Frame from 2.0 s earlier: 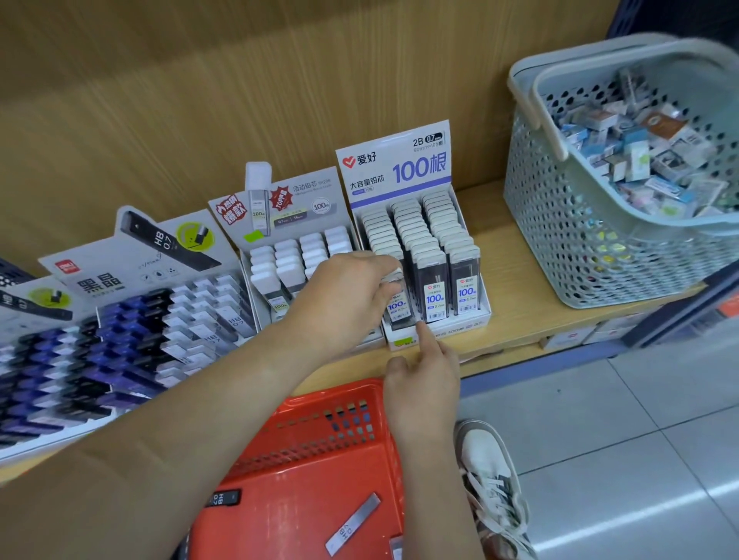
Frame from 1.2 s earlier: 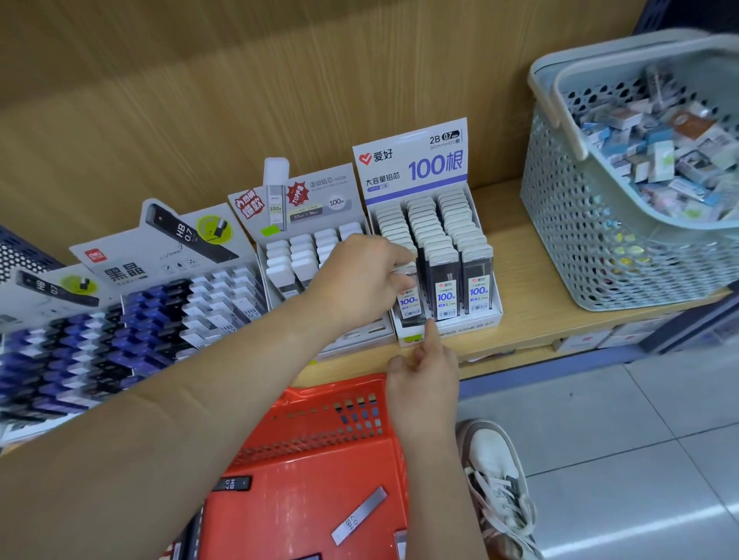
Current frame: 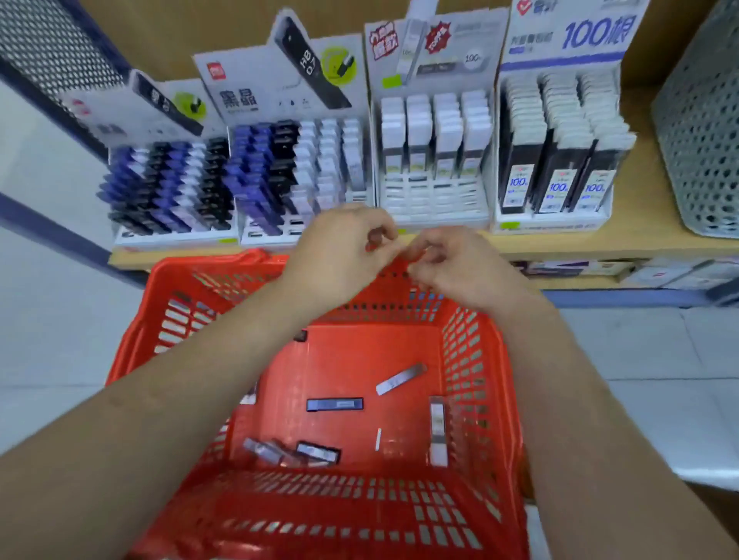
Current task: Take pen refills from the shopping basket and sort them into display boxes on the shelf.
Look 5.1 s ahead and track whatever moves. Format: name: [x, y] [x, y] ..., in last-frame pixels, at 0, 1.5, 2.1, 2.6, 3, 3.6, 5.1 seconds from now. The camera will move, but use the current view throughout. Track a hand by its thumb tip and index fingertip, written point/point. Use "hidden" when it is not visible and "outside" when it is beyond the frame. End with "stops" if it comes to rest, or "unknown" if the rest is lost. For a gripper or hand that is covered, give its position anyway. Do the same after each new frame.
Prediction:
blue refill tube: [335, 404] [298, 367] [266, 321] [180, 339] [100, 307] [146, 202] hidden
small black HB refill tube: [318, 451] [305, 379] [291, 340] [257, 356] [264, 280] [295, 269] [143, 208]
pale lilac HB refill tube: [400, 379] [376, 377] [345, 389] [336, 370] [320, 339] [324, 326] [282, 285]
clear refill tube with white cap: [438, 431] [383, 362] [329, 316] [325, 276] [327, 250] [332, 264] [251, 203]
left hand: [400, 245]/[393, 240] [307, 383]/[306, 386] [304, 337]/[319, 328] [243, 312]/[274, 314] [168, 290]/[173, 252] [180, 179]/[185, 181] [182, 206]/[166, 178]
right hand: [408, 270]/[403, 266] [377, 386]/[380, 384] [314, 321]/[309, 334] [274, 256]/[289, 270] [271, 246]/[284, 242] [304, 252]/[298, 250] [191, 206]/[213, 212]

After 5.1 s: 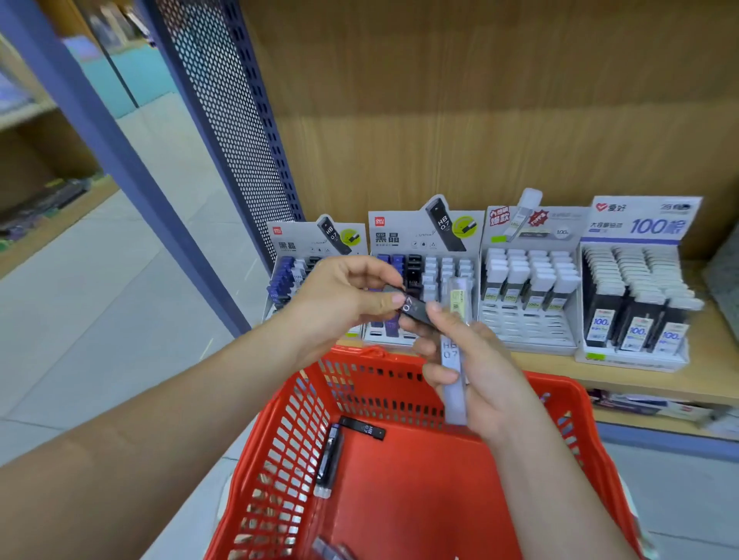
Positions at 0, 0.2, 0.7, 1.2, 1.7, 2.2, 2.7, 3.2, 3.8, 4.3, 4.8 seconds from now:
small black HB refill tube: [415, 308] [410, 286] [363, 325] [270, 298] [259, 286] [267, 312] stops
pale lilac HB refill tube: [453, 369] [452, 341] [411, 367] [383, 336] [336, 305] [335, 323] [317, 308] [315, 292] [287, 275] stops
clear refill tube with white cap: [460, 312] [460, 282] [429, 345] [399, 312] [349, 294] [351, 316] [360, 299] [369, 286] [349, 301] [351, 320] [337, 307]
left hand: [402, 306]/[403, 289] [393, 306]/[385, 292] [330, 319]/[353, 314] [250, 287]/[263, 285] [237, 275]/[255, 270] [243, 311]/[266, 304] [263, 298]/[276, 289] [307, 285]/[310, 280] [277, 260]/[286, 260] [277, 266]/[291, 264] [281, 259]/[288, 262]
right hand: [422, 308]/[404, 310] [404, 279]/[414, 282] [398, 326]/[396, 315] [368, 312]/[357, 316] [327, 294]/[322, 304] [328, 323]/[317, 326] [324, 318]/[326, 314] [340, 290]/[338, 299] [343, 295]/[333, 288] [345, 318]/[338, 318] [335, 315]/[339, 310]

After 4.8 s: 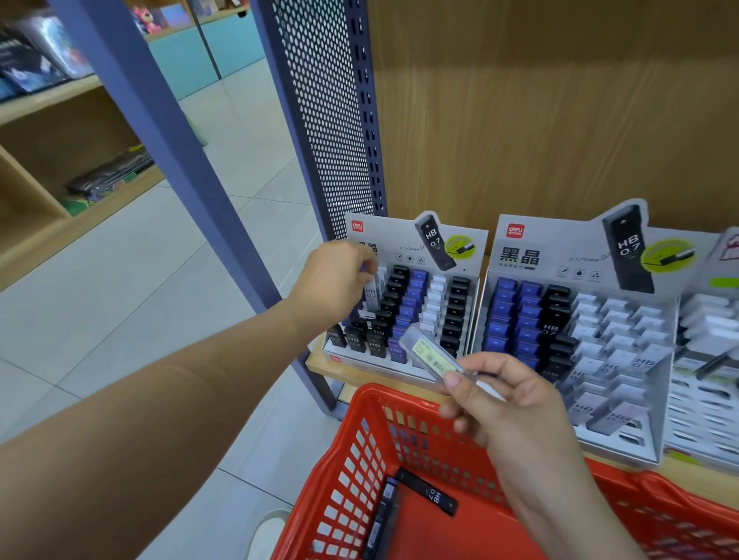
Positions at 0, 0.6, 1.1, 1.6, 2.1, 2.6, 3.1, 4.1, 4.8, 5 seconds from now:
pale lilac HB refill tube: [371, 293] [372, 293] [373, 240] [630, 298] [674, 355] [648, 378] hidden hidden hidden hidden
clear refill tube with white cap: [446, 364] [408, 340] [377, 329] [714, 302] outside outside [736, 400] [678, 350] [701, 355] [695, 356]
left hand: [361, 268]/[369, 272] [358, 285]/[372, 283] [358, 207]/[374, 199] [621, 240]/[656, 240] [679, 314]/[674, 305] [676, 358]/[659, 360] outside outside outside [737, 360]/[735, 361]
right hand: [443, 378]/[449, 368] [392, 348]/[401, 329] [377, 339]/[375, 314] [681, 370]/[719, 365] outside outside outside outside outside outside

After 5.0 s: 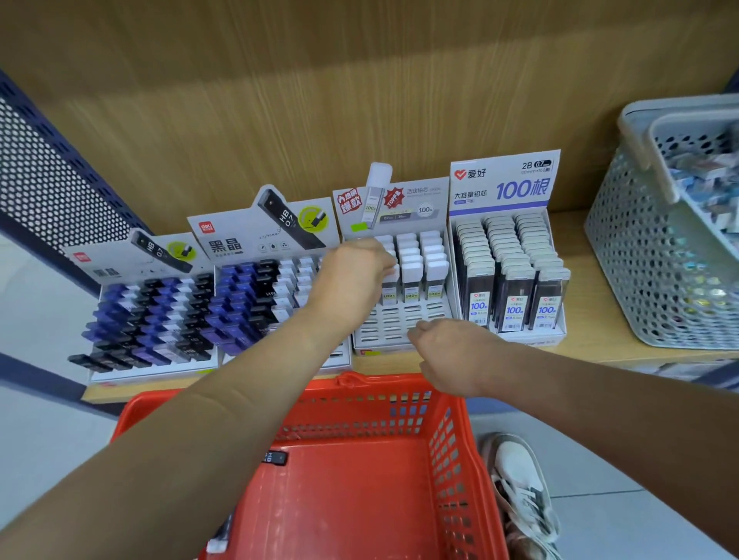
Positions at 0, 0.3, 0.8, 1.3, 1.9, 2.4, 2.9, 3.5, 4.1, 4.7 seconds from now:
clear refill tube with white cap: [387, 281] [371, 273] [366, 282] stops
flat 100-lead refill case: [219, 537] [219, 537] [219, 537] [219, 537] [219, 537] [219, 537] [291, 524] [273, 528] [208, 448] [342, 319]
small translucent refill tube: hidden hidden outside outside [251, 554] [243, 523] hidden hidden hidden hidden
small translucent HB refill tube: hidden hidden outside hidden hidden hidden hidden [209, 552] outside [357, 519]
black HB refill tube: [275, 457] [275, 457] [275, 457] [275, 457] [246, 459] [299, 456] [326, 493] [302, 485] [278, 454] [384, 391]
bunch of blue and black refill tubes: [215, 502] [215, 502] [215, 502] [215, 502] [222, 509] [272, 498] [321, 486] [300, 500] [262, 498] [397, 434]
left hand: [374, 279]/[374, 280] [371, 264]/[381, 261] [236, 477]/[257, 467] outside outside [256, 548]/[244, 537] [295, 527]/[274, 502] [276, 504]/[286, 508] [174, 418]/[213, 408] [334, 286]/[340, 305]
right hand: [426, 360]/[422, 348] [435, 349]/[417, 332] [307, 469]/[297, 459] [283, 491]/[256, 452] [207, 530]/[218, 474] [289, 488]/[284, 468] [285, 502]/[317, 486] [265, 485]/[267, 490] [203, 455]/[203, 456] [353, 397]/[345, 390]

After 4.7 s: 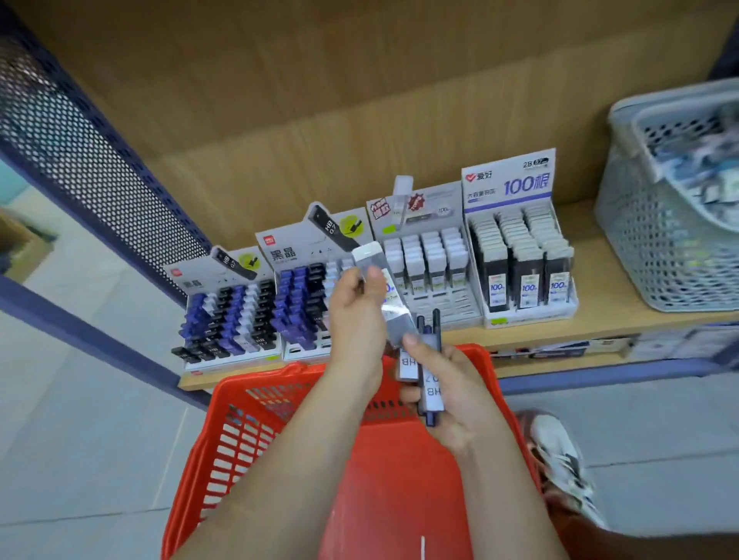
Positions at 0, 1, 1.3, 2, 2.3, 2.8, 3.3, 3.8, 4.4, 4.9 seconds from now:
flat 100-lead refill case: [385, 293] [493, 281] [496, 284] stops
small translucent refill tube: hidden [570, 327] [561, 326] [522, 298] [499, 290] [422, 288] [354, 329] [256, 323] [136, 319] [173, 315]
small translucent HB refill tube: [409, 360] [559, 323] [553, 323] [545, 324] [528, 298] [453, 304] [358, 323] [268, 349] [178, 340] [175, 329]
black HB refill tube: [421, 352] [556, 377] [547, 375] [527, 355] [502, 330] [463, 316] [421, 315] [379, 322] [342, 324] [323, 318]
bunch of blue and black refill tubes: [433, 369] [561, 362] [558, 362] [554, 338] [524, 317] [464, 314] [404, 313] [338, 329] [268, 329] [258, 331]
left hand: [378, 266]/[383, 282] [490, 259]/[494, 246] [498, 257]/[504, 246] [506, 267]/[520, 260] [482, 290]/[480, 289] [411, 296]/[411, 302] [373, 328]/[371, 298] [282, 311]/[283, 296] [155, 301]/[157, 310] [194, 304]/[193, 311]
right hand: [399, 344]/[391, 344] [538, 331]/[537, 333] [530, 331]/[529, 332] [517, 311]/[522, 318] [493, 297]/[485, 299] [438, 293]/[434, 288] [360, 318]/[375, 312] [305, 342]/[315, 331] [250, 323]/[250, 317] [237, 325]/[236, 325]

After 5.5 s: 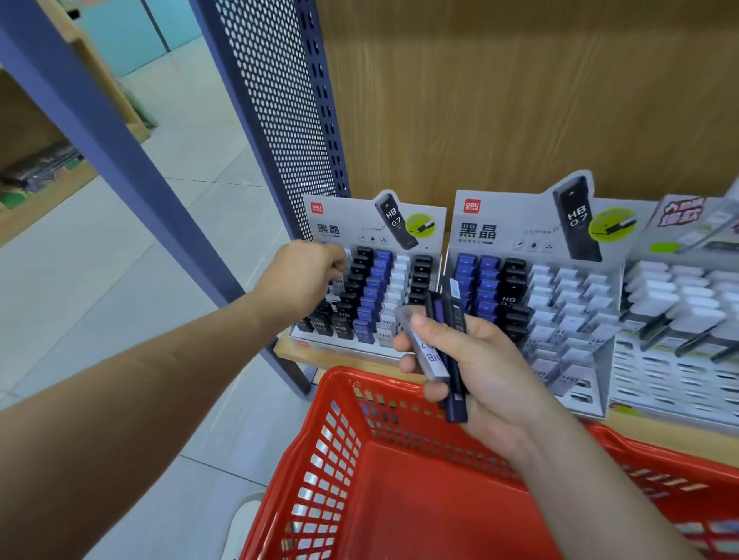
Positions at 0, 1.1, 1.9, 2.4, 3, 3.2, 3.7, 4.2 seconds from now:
small translucent HB refill tube: [424, 344] [330, 257] [333, 290] hidden hidden hidden hidden hidden
black HB refill tube: [435, 323] [449, 322] [440, 321] [437, 336] [567, 307] [628, 304] [660, 382] [520, 350]
bunch of blue and black refill tubes: [453, 352] [467, 330] [466, 332] [466, 344] [624, 326] [712, 350] [717, 377] [713, 368]
left hand: [331, 264]/[337, 267] [308, 233]/[314, 231] [330, 274]/[339, 274] [444, 284]/[451, 279] [534, 353]/[527, 373] [591, 351]/[583, 374] [680, 335]/[683, 286] [517, 329]/[511, 312]
right hand: [409, 321]/[393, 318] [432, 318]/[415, 291] [429, 315]/[402, 292] [422, 309]/[412, 310] [553, 294]/[552, 281] [711, 251]/[599, 275] [672, 304]/[617, 340] [704, 320]/[689, 324]

